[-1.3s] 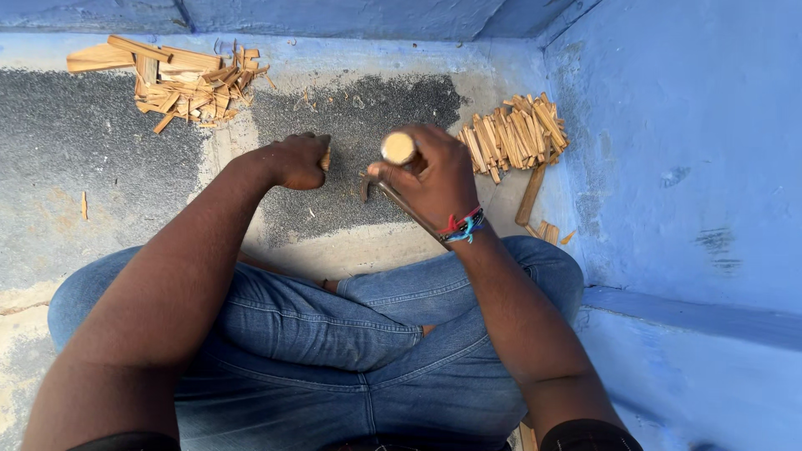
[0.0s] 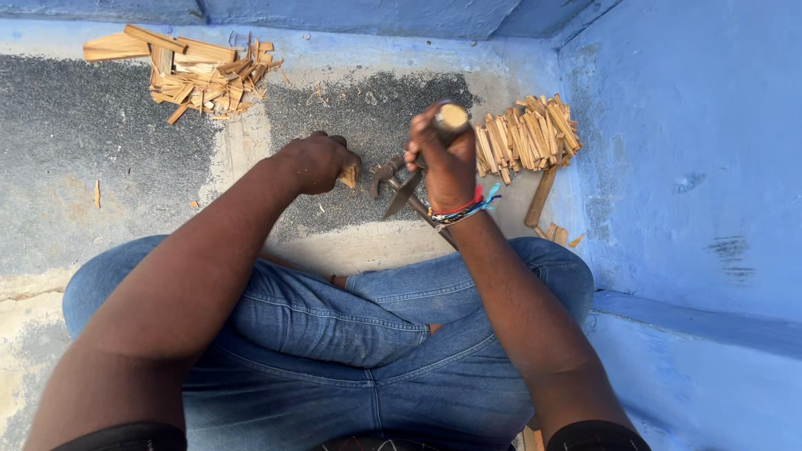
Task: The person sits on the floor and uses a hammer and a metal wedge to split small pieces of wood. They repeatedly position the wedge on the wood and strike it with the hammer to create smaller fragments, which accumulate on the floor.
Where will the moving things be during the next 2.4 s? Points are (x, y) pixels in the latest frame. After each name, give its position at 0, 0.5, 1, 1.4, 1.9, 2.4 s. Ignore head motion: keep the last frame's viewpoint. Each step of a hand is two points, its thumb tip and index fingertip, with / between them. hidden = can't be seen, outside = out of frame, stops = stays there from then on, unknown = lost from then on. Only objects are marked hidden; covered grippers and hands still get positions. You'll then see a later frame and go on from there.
wooden-handled metal chisel: (427, 155) (364, 142) (368, 155) (368, 162) (373, 163) (363, 142)
left hand: (332, 175)/(356, 174) (332, 165)/(340, 164) (340, 165)/(340, 164) (341, 166)/(338, 164) (341, 168)/(337, 165) (338, 173)/(338, 172)
right hand: (416, 119)/(421, 124) (356, 154)/(354, 139) (368, 143)/(359, 156) (373, 143)/(365, 157) (373, 148)/(365, 160) (381, 117)/(371, 128)

